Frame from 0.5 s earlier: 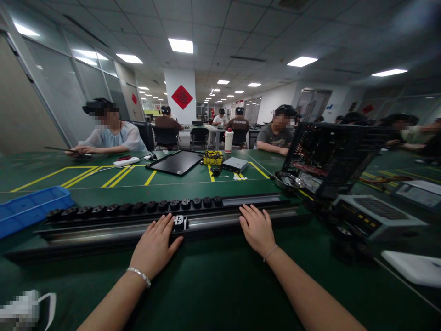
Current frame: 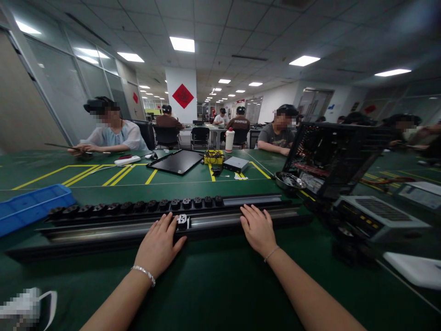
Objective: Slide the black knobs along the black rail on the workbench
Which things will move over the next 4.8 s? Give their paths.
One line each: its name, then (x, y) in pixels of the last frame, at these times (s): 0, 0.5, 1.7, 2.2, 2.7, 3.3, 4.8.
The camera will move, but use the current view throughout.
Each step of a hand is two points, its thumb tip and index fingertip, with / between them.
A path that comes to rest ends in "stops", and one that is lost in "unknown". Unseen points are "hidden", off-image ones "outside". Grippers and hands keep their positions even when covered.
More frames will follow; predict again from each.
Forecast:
black round socket knob: (182, 221) (185, 219) (187, 220) (187, 220) (190, 220) (190, 219) (194, 219)
left hand: (184, 237)/(177, 217) (186, 237)/(179, 217) (188, 238)/(182, 217) (188, 238)/(182, 217) (189, 238)/(183, 217) (190, 237)/(186, 217) (191, 238)/(188, 217)

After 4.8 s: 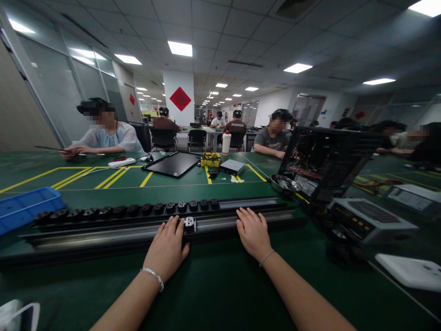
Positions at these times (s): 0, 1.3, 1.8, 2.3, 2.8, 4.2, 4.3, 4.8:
black round socket knob: (189, 222) (192, 221) (193, 223) (194, 222) (195, 223) stops
left hand: (186, 242)/(183, 221) (187, 243)/(186, 220) (188, 241)/(189, 220) (189, 241)/(189, 219) (193, 241)/(189, 219) (195, 241)/(193, 219) stops
right hand: (239, 220)/(236, 211) (239, 220)/(236, 211) (240, 220)/(236, 211) (240, 220)/(236, 211) (237, 222)/(236, 212) (237, 222)/(235, 211) (237, 222)/(235, 211) (230, 229)/(225, 216)

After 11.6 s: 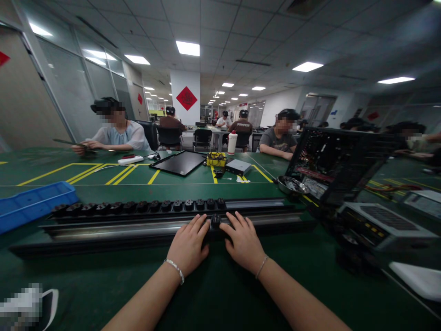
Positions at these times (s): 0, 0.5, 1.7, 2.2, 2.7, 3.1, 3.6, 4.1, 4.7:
black round socket knob: (216, 221) (216, 221) (220, 221) (221, 222) (222, 221) (224, 221) (225, 220) stops
right hand: (229, 240)/(219, 227) (229, 239)/(220, 226) (232, 237)/(224, 228) (233, 236)/(224, 228) (234, 237)/(226, 228) (236, 236)/(228, 228) (237, 237)/(228, 229) stops

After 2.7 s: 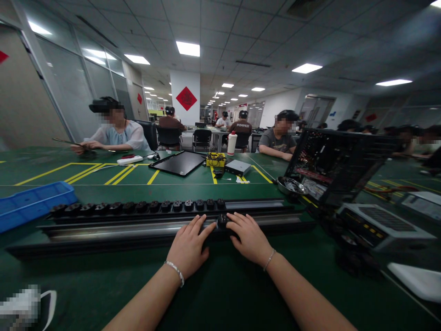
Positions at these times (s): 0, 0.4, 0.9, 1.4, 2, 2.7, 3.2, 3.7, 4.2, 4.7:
black round socket knob: (222, 222) (223, 221) (225, 221) (226, 221) (227, 221) (228, 221) stops
right hand: (234, 238)/(225, 229) (236, 237)/(227, 228) (237, 237)/(228, 230) (238, 238)/(229, 230) (239, 238)/(230, 230) (240, 237)/(231, 229) (241, 237)/(231, 229) (241, 237)/(232, 230) (242, 236)/(232, 228) (240, 235)/(235, 230)

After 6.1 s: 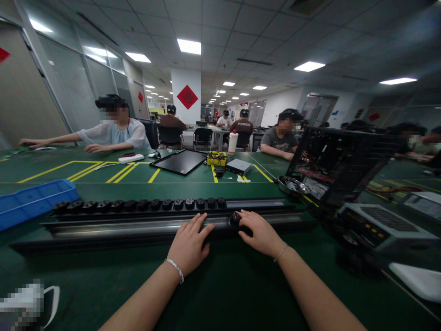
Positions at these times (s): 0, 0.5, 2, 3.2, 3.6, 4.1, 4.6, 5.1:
black round socket knob: (235, 219) (236, 220) (240, 219) (241, 218) (241, 218) (243, 217) (245, 217) (248, 217)
left hand: (205, 244)/(215, 225) (205, 243)/(215, 225) (204, 243)/(215, 226) (196, 223)/(189, 197) (201, 231)/(200, 213) (202, 234)/(204, 215) stops
right hand: (242, 233)/(240, 230) (242, 230)/(240, 230) (245, 226)/(242, 226) (247, 225)/(241, 225) (247, 225)/(240, 224) (247, 225)/(240, 223) (249, 223)/(244, 224) (252, 222)/(249, 227)

